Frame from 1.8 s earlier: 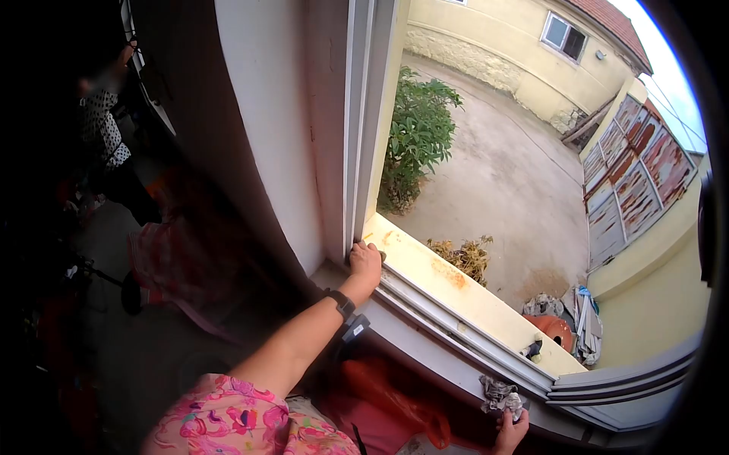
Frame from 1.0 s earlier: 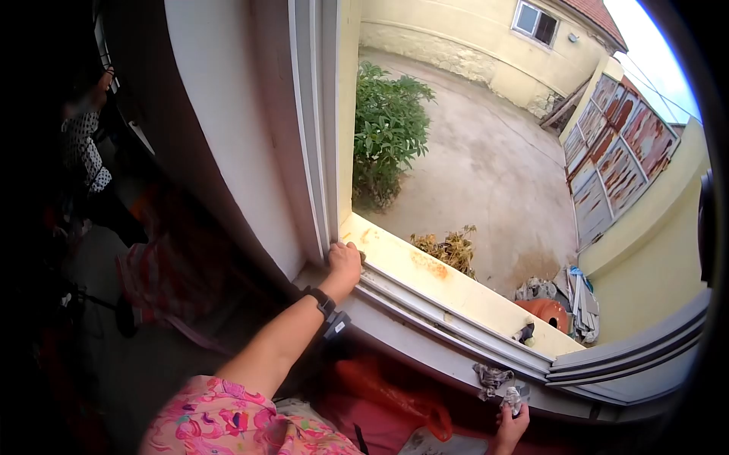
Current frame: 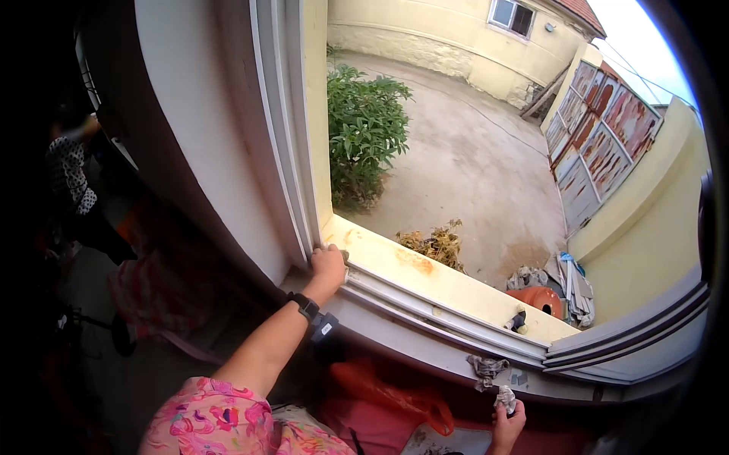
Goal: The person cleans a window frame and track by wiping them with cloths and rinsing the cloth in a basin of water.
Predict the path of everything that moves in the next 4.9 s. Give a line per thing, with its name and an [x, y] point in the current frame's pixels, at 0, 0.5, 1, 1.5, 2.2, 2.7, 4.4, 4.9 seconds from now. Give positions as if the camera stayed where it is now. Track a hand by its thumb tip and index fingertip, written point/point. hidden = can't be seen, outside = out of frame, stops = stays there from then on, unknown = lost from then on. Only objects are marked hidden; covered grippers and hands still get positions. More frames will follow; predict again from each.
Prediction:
small beige-gray wiping cloth: [343, 258] [361, 267] [357, 269] [354, 265] [334, 256] [323, 276] [191, 335] [163, 389]
left hand: [334, 258]/[331, 254] [358, 268]/[354, 268] [348, 263]/[346, 258] [350, 266]/[343, 256] [334, 257]/[322, 249] [323, 280]/[317, 267] [190, 336]/[183, 328] [160, 383]/[162, 384]
right hand: [501, 403]/[504, 402] [498, 400]/[503, 399] [500, 400]/[505, 399] [506, 402]/[511, 401] [499, 399]/[505, 398] [493, 395]/[497, 396] [454, 341]/[457, 333] [408, 328]/[396, 315]

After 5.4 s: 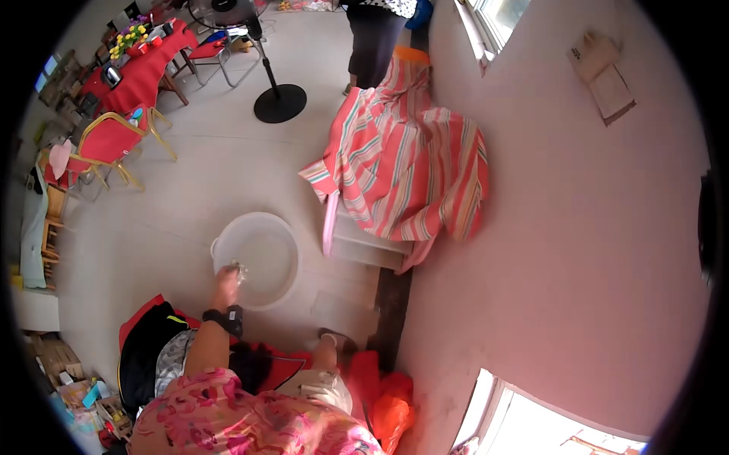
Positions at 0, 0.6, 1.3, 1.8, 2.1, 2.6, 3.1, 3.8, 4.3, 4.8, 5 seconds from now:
small beige-gray wiping cloth: [237, 272] [384, 298] [524, 408] [524, 371] hidden hidden hidden [501, 423] [501, 425] hidden hidden
crumpled stained white cloth: hidden [464, 444] outside outside outside outside outside outside outside outside outside
left hand: [237, 266]/[238, 266] [381, 298]/[387, 290] [519, 406]/[532, 401] [518, 379]/[521, 379] [511, 379]/[516, 377] [514, 387]/[514, 385] [503, 414]/[503, 412] [498, 420]/[501, 418] [500, 422]/[500, 421] stops
right hand: [469, 442]/[469, 439] [462, 443]/[461, 442] outside outside outside outside outside outside outside outside outside

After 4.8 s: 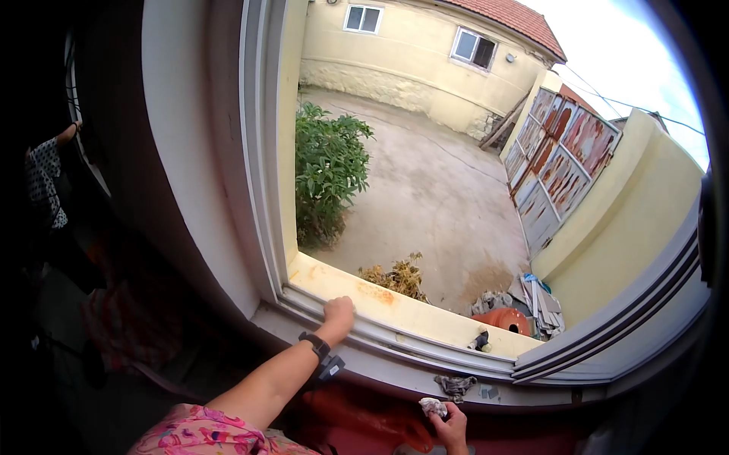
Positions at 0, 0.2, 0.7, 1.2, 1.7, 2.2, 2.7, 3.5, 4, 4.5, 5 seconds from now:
small beige-gray wiping cloth: hidden hidden hidden hidden [348, 310] [316, 302] [286, 293] [310, 298] [357, 317] [305, 295] [326, 300]
crumpled stained white cloth: [433, 407] [432, 409] [436, 409] [436, 412] [435, 411] [434, 414] [438, 422] [432, 422] [438, 425] [439, 418] [433, 416]
left hand: [345, 308]/[345, 309] [345, 310]/[346, 310] [345, 308]/[346, 310] [345, 309]/[346, 310] [343, 312]/[340, 307] [300, 283]/[301, 279] [307, 291]/[308, 292] [307, 298]/[304, 295] [347, 315]/[346, 316] [299, 294]/[299, 293] [318, 302]/[317, 303]
right hand: [430, 412]/[434, 408] [431, 412]/[436, 408] [432, 412]/[437, 408] [433, 415]/[438, 412] [434, 415]/[439, 410] [431, 418]/[436, 415] [435, 426]/[440, 422] [431, 427]/[437, 422] [436, 430]/[441, 425] [437, 425]/[442, 419] [431, 423]/[438, 416]

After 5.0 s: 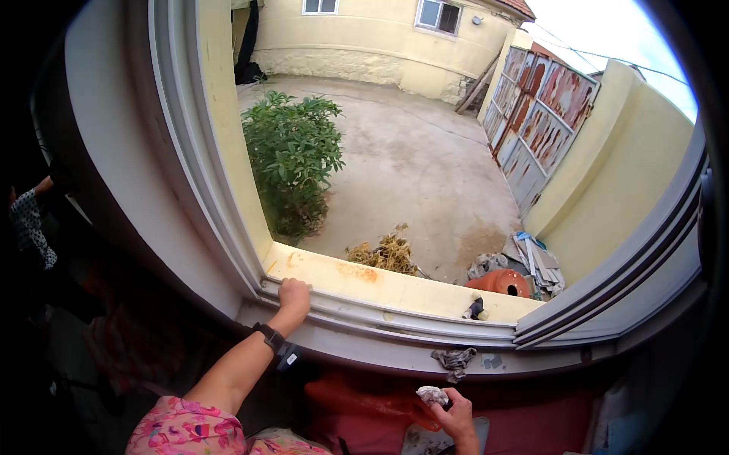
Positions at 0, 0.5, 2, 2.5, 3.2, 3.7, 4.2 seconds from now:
small beige-gray wiping cloth: [308, 287] [346, 301] hidden hidden [292, 286] hidden hidden
crumpled stained white cloth: [432, 396] [430, 392] hidden hidden [415, 383] [435, 401] [442, 410]
left hand: [300, 290]/[300, 292] [339, 305]/[338, 305] unknown

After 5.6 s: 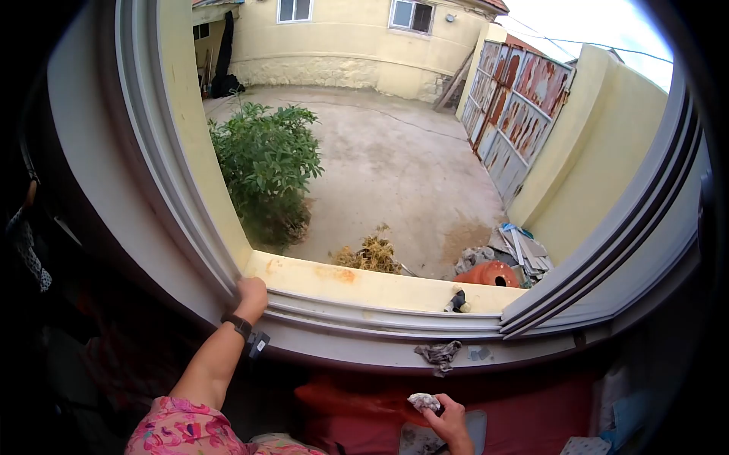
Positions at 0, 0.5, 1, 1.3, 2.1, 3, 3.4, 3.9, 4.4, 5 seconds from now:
small beige-gray wiping cloth: hidden hidden hidden [293, 294] [283, 294] [312, 298] [281, 293] [329, 302] [319, 297] [332, 304]
left hand: [258, 291]/[257, 289] [303, 299]/[303, 299] [258, 289]/[257, 287] [282, 296]/[282, 296] [273, 293]/[274, 293] [301, 299]/[300, 300] [279, 297]/[277, 296] [319, 305]/[319, 306] [319, 298]/[311, 295] [327, 313]/[323, 301]

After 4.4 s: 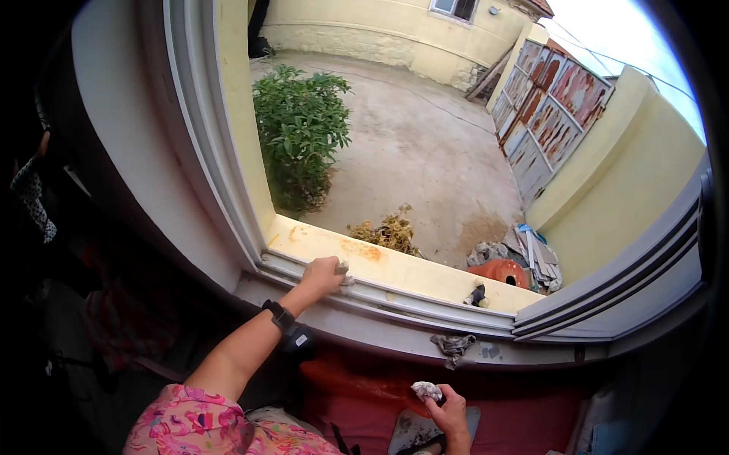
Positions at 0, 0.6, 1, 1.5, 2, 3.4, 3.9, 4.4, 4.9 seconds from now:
small beige-gray wiping cloth: [343, 273] [357, 282] [355, 280] [308, 266] [272, 255] hidden hidden hidden [276, 260]
left hand: [344, 274]/[336, 269] [351, 291]/[348, 278] [379, 295]/[379, 293] [333, 287]/[330, 287] [292, 272]/[287, 270] unknown

